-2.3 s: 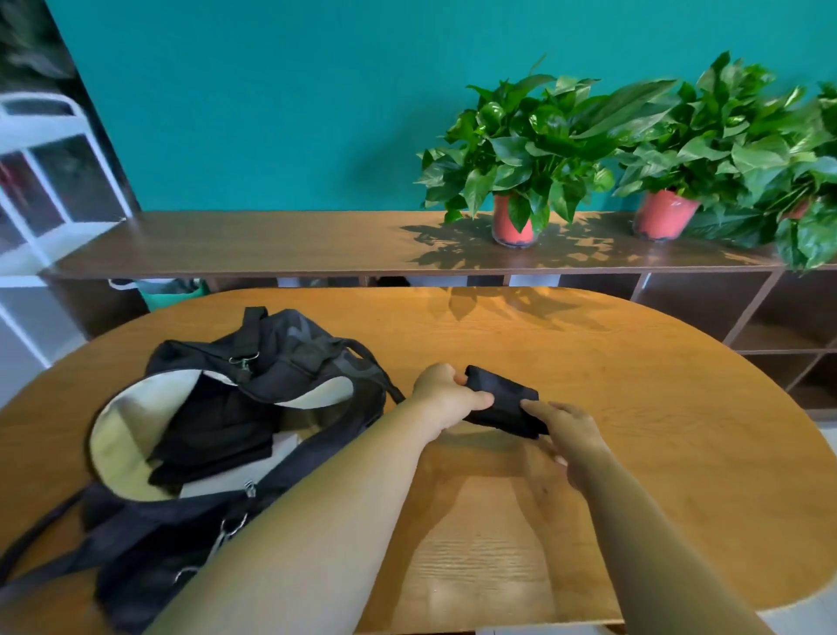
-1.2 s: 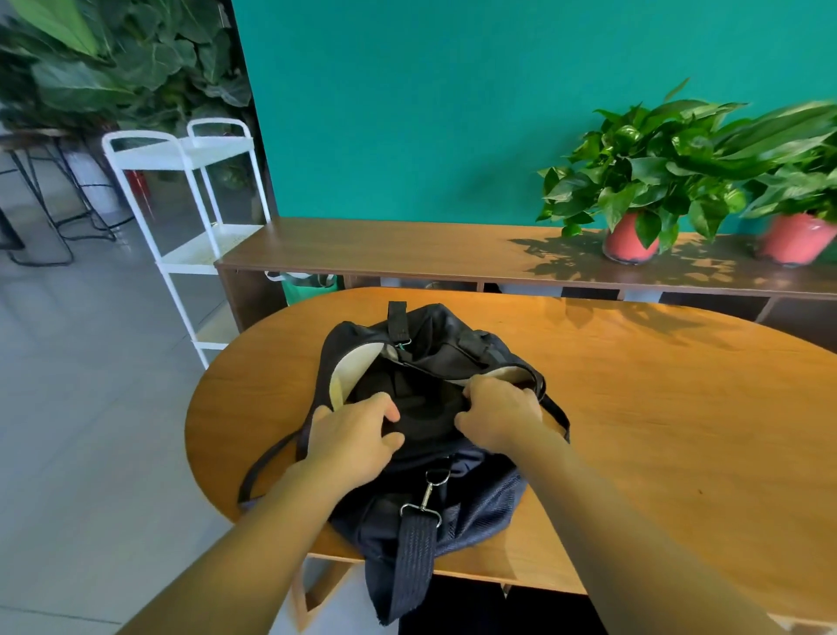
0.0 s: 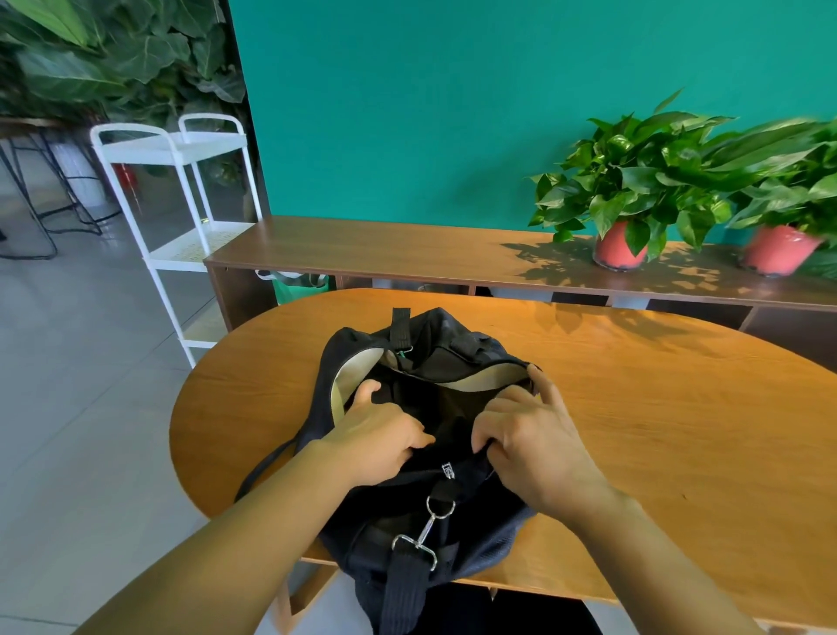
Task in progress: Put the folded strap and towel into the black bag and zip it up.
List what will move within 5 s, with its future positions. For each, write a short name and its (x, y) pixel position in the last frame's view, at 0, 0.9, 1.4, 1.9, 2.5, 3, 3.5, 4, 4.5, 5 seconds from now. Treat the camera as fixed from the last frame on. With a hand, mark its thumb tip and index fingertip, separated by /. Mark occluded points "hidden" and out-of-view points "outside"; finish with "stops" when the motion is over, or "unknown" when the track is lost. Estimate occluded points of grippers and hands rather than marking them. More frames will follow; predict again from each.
black duffel bag: (421, 445) (420, 458) (428, 450) (457, 414) (453, 415) (458, 400) (466, 414) (456, 422) (455, 418) (448, 417)
folded black strap: (442, 419) (431, 442) (431, 442) (431, 442) (521, 383) (524, 385) (532, 397) (484, 402) (482, 394) (478, 393)
left hand: (411, 435)/(439, 433) (403, 360)/(414, 352) (395, 362)/(405, 361) (380, 355)/(377, 357) (479, 412)/(525, 367) (487, 424)/(532, 402) (509, 384)/(524, 369) (429, 380)/(434, 369) (382, 326)/(389, 316) (358, 323)/(363, 316)
right hand: (502, 448)/(483, 456) (507, 432)/(483, 416) (490, 519)/(493, 491) (584, 398)/(561, 388) (556, 377)/(585, 370) (585, 362)/(598, 371) (576, 372)/(594, 377) (498, 412)/(486, 378) (496, 429)/(472, 406) (544, 366)/(530, 365)

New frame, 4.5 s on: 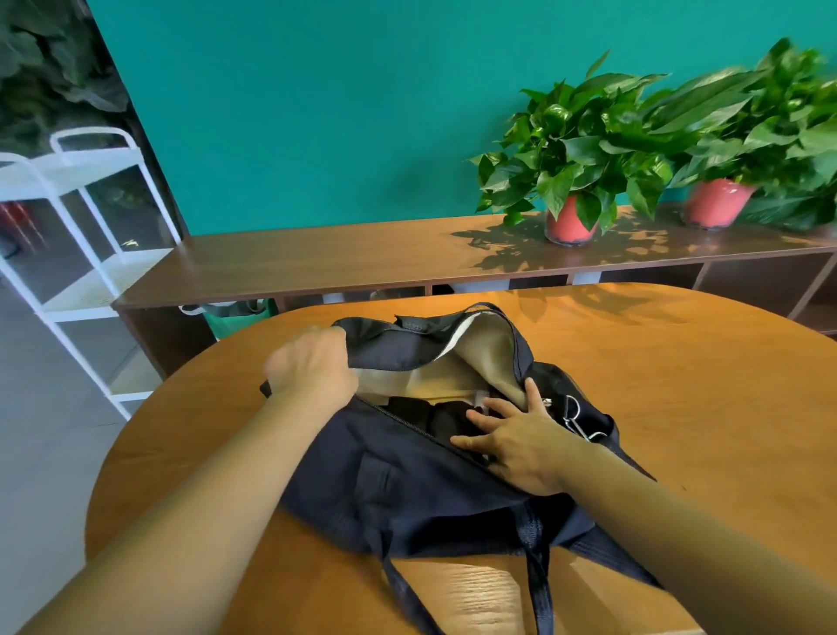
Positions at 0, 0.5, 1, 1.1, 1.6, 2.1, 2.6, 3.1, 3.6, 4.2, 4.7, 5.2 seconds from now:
black duffel bag: (432, 452) (424, 460) (447, 422) (459, 408) (480, 430) (480, 442) (490, 451) (475, 436) stops
left hand: (330, 364)/(336, 349) (299, 367)/(304, 357) (286, 340)/(297, 327) (295, 333)/(304, 334) (370, 343)/(308, 384) (376, 343)/(321, 390) (449, 317)/(421, 331) (671, 362)/(663, 356) (657, 354)/(652, 366) (649, 355)/(650, 354) (646, 359)/(642, 360) (624, 360)/(630, 355)
right hand: (480, 457)/(448, 433) (522, 384)/(506, 383) (619, 364)/(613, 361) (637, 335)/(629, 332) (641, 349)/(639, 357) (660, 398)/(665, 389) (661, 383)/(647, 385) (671, 386)/(660, 391) (658, 384)/(642, 379) (653, 377)/(626, 366) (660, 383)/(621, 362) (657, 380)/(621, 359)

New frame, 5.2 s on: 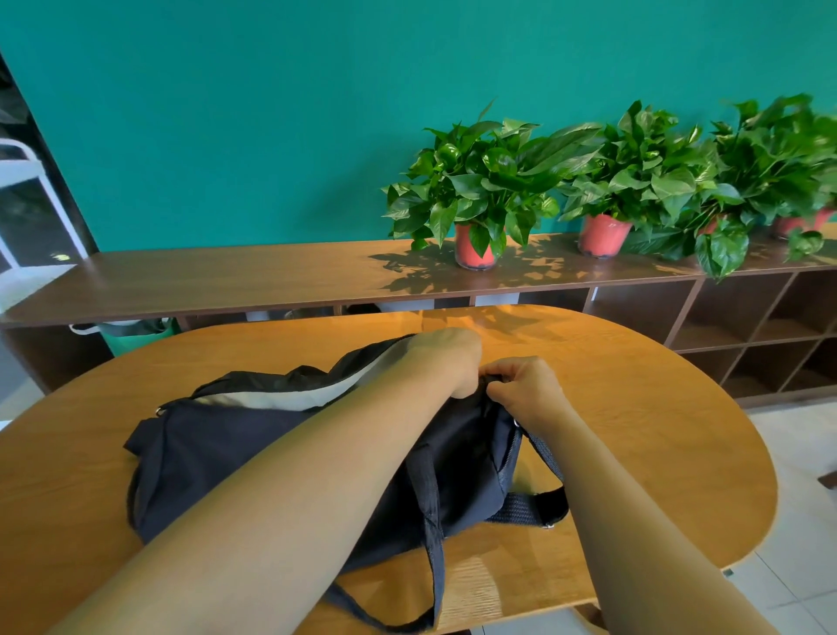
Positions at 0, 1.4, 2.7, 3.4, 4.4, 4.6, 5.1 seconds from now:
black duffel bag: (320, 452) (338, 465) (324, 406) (287, 273) (268, 177) (285, 213) (293, 239)
left hand: (460, 374)/(457, 370) (179, 406)/(161, 421) (192, 348)/(177, 350) (177, 234)/(165, 230) (181, 153)/(179, 145) (205, 193)/(207, 187) (246, 223)/(245, 194)
right hand: (489, 392)/(465, 373) (496, 383)/(481, 376) (443, 336)/(448, 336) (395, 232)/(399, 226) (344, 148)/(342, 141) (355, 184)/(354, 181) (353, 222)/(358, 207)

